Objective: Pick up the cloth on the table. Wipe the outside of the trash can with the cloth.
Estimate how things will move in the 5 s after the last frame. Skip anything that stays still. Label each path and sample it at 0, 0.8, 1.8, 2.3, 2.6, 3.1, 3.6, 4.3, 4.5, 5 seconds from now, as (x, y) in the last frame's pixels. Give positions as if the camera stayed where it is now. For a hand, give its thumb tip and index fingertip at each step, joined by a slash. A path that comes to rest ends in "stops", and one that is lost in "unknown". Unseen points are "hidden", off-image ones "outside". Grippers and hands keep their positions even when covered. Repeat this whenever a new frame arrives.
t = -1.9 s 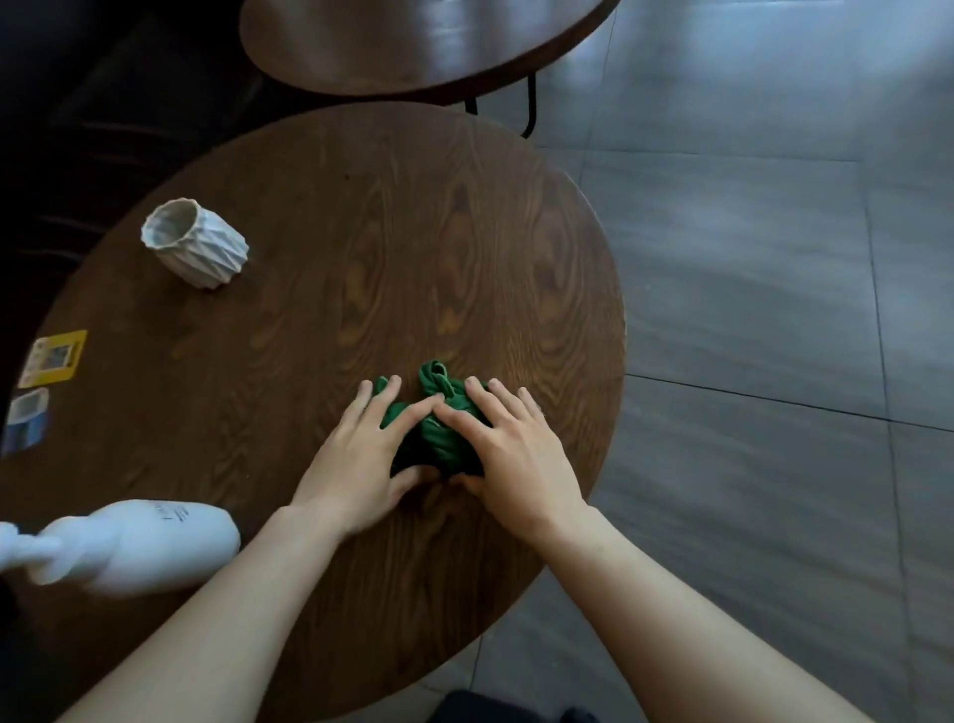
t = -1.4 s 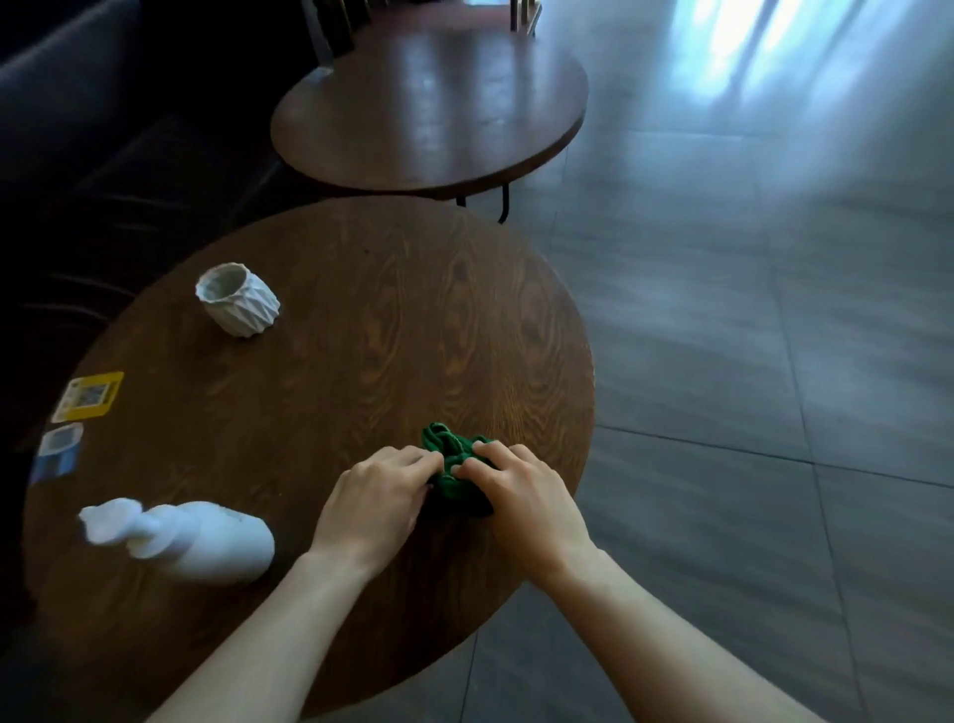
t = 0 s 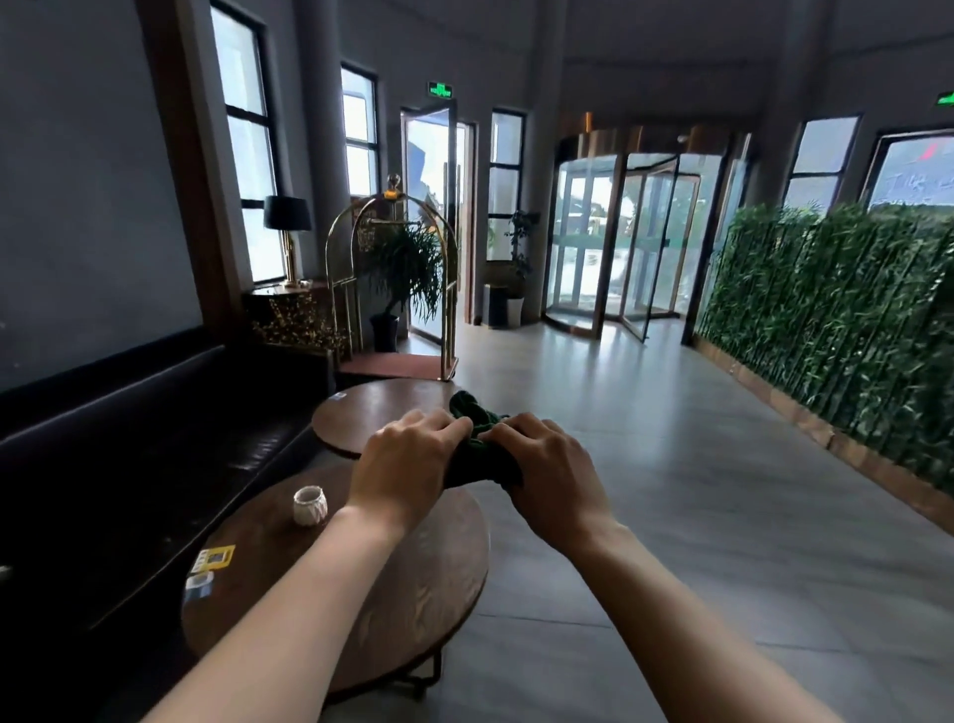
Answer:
green cloth: (477, 444) (459, 650) outside outside outside outside outside outside outside outside
left hand: (459, 447)/(464, 434) (440, 681)/(436, 653) outside outside outside outside outside outside outside outside
right hand: (495, 463)/(482, 430) (480, 675)/(468, 633) outside outside outside outside outside outside outside outside

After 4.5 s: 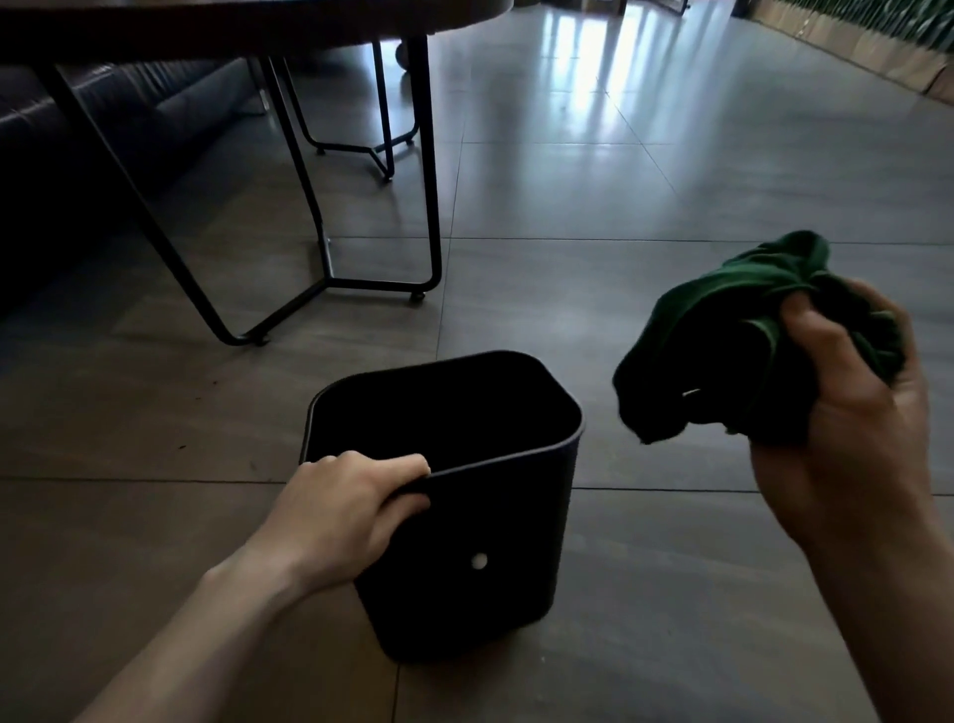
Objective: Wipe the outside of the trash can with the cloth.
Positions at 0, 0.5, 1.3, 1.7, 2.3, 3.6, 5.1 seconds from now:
green cloth: (738, 343) (606, 429) (449, 576) (487, 423) (483, 407) (459, 511) (467, 436)
black trash can: (450, 504) (452, 539) (446, 519) (439, 549) (444, 550) (449, 555) (449, 545)
left hand: (430, 495)/(422, 478) (414, 476)/(398, 382) (382, 519)/(402, 385) (379, 516)/(404, 389) (373, 510)/(411, 391) (369, 500)/(424, 392) (376, 499)/(432, 393)
right hand: (791, 305)/(821, 288) (599, 420)/(611, 387) (416, 669)/(381, 607) (489, 483)/(471, 425) (494, 470)/(466, 409) (453, 555)/(419, 532) (472, 480)/(440, 442)

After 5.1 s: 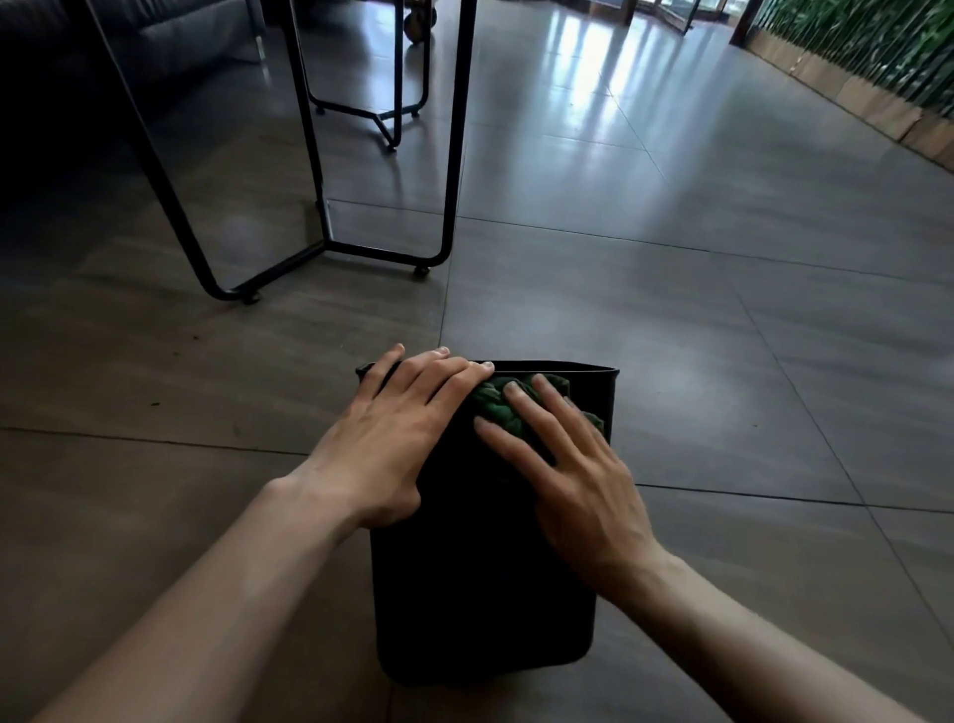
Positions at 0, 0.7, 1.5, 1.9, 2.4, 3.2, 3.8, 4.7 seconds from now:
green cloth: (519, 408) (514, 565) (486, 510) (569, 398) (546, 395) (567, 441) (513, 459) (493, 528)
black trash can: (483, 525) (488, 510) (502, 507) (486, 528) (485, 529) (485, 529) (480, 529) (493, 520)
left hand: (412, 469)/(488, 358) (411, 478)/(489, 363) (410, 475)/(500, 368) (417, 479)/(492, 364) (416, 478)/(492, 364) (415, 480)/(490, 366) (415, 483)/(492, 367) (432, 472)/(496, 368)
right hand: (520, 456)/(490, 412) (508, 610)/(467, 598) (431, 563)/(389, 543) (556, 454)/(559, 389) (527, 444)/(540, 384) (533, 478)/(559, 422) (480, 532)/(498, 453) (474, 594)/(453, 530)

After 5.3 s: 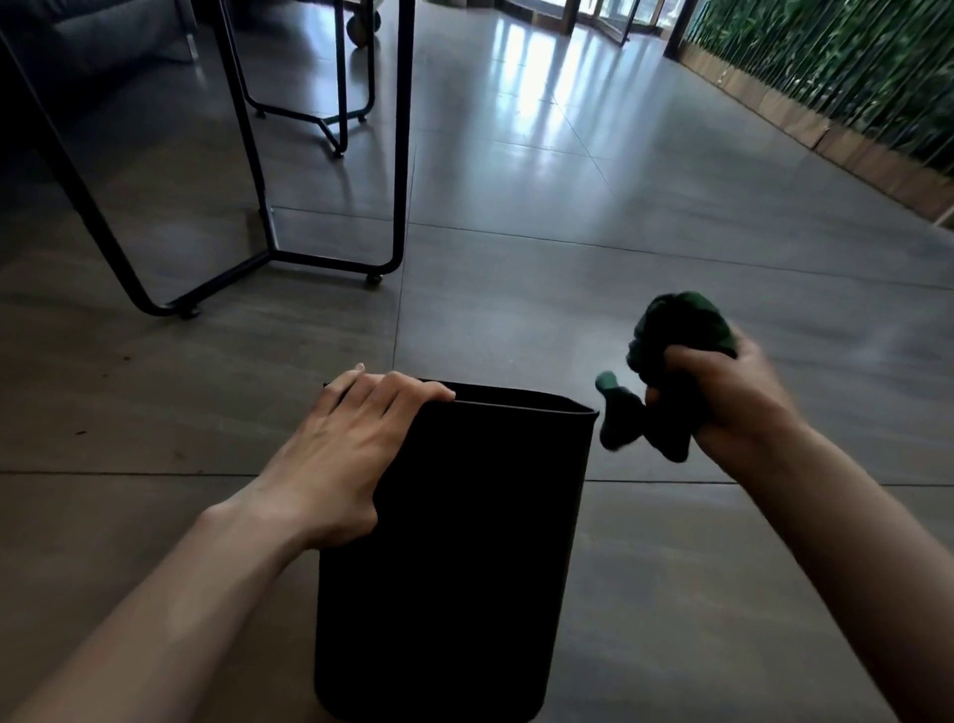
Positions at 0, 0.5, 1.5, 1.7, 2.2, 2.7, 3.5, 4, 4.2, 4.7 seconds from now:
green cloth: (668, 365) (607, 451) (528, 328) (532, 217) (434, 465) (429, 490) (463, 611) (452, 540) (460, 545) (488, 551)
black trash can: (444, 555) (409, 559) (430, 550) (424, 547) (407, 554) (408, 552) (412, 549) (408, 544) (404, 546) (411, 542)
left hand: (393, 487)/(448, 393) (339, 496)/(356, 416) (416, 442)/(428, 353) (405, 435)/(411, 347) (376, 427)/(393, 351) (378, 435)/(402, 359) (393, 447)/(405, 364) (377, 437)/(403, 365) (380, 434)/(403, 365) (386, 429)/(410, 361)
right hand: (657, 366)/(665, 326) (553, 462)/(527, 418) (488, 301)/(495, 281) (554, 126)/(556, 125) (387, 638)/(376, 528) (360, 573)/(346, 542) (433, 679)/(382, 668) (418, 630)/(380, 614) (443, 608)/(407, 593) (453, 640)/(412, 631)

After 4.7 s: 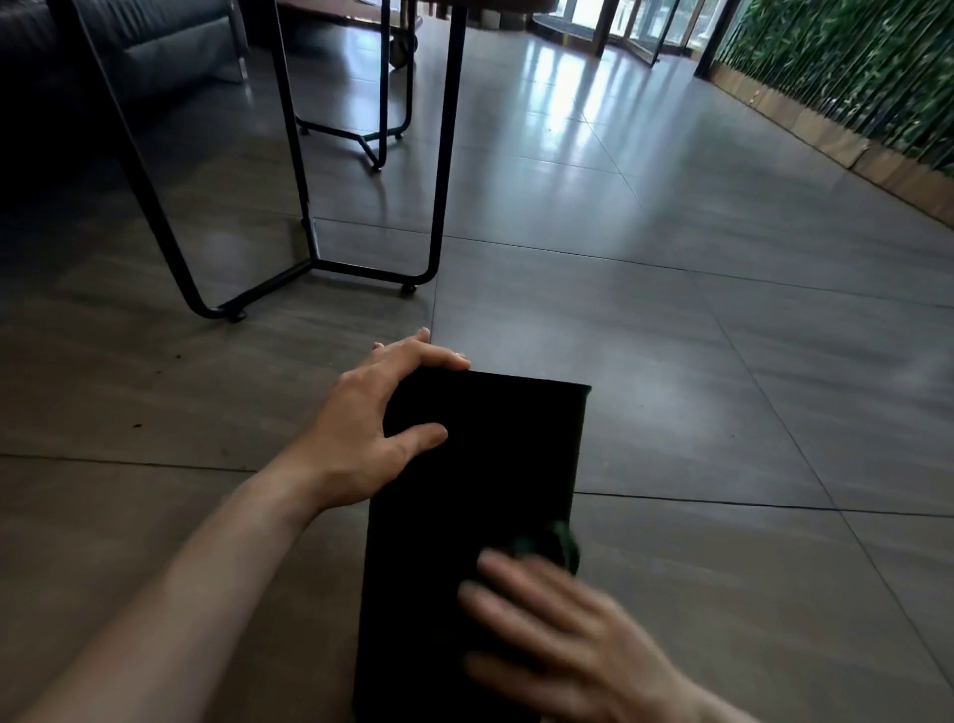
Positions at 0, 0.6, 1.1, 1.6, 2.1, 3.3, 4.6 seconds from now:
green cloth: (534, 555) (517, 504) (511, 516) (508, 546) (527, 566) (617, 476) (522, 461)
black trash can: (465, 540) (463, 547) (461, 548) (459, 540) (464, 539) (444, 561) (443, 562)
left hand: (441, 430)/(468, 365) (435, 426)/(456, 357) (438, 429)/(461, 359) (436, 432)/(459, 361) (439, 434)/(465, 366) (410, 452)/(443, 395) (397, 448)/(406, 392)
right hand: (500, 640)/(459, 628) (508, 565)/(474, 546) (493, 579)/(457, 564) (489, 608)/(450, 595) (487, 640)/(443, 632) (595, 456)/(567, 414) (518, 449)/(544, 430)

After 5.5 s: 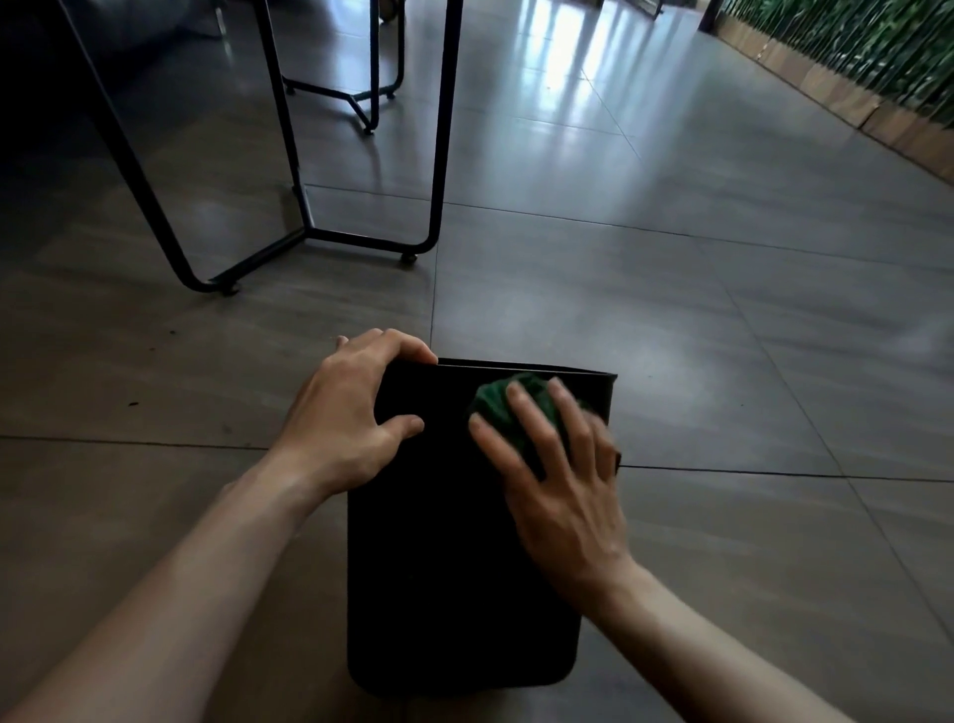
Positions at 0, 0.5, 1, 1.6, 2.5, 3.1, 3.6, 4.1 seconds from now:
green cloth: (519, 414) (529, 382) (479, 437) (504, 401) (506, 485) (560, 457) (542, 424) (572, 663)
black trash can: (462, 529) (467, 534) (469, 542) (472, 541) (482, 555) (484, 561) (492, 563) (512, 546)
left hand: (420, 420)/(432, 360) (423, 424)/(440, 365) (428, 428)/(454, 370) (433, 433)/(456, 372) (434, 438)/(462, 382) (439, 448)/(461, 387) (442, 451)/(465, 394) (445, 451)/(476, 401)
right hand: (503, 463)/(484, 409) (530, 421)/(529, 362) (499, 483)/(467, 436) (526, 449)/(501, 399) (508, 531)/(467, 501) (558, 498)/(525, 459) (553, 473)/(530, 424) (434, 711)/(415, 695)

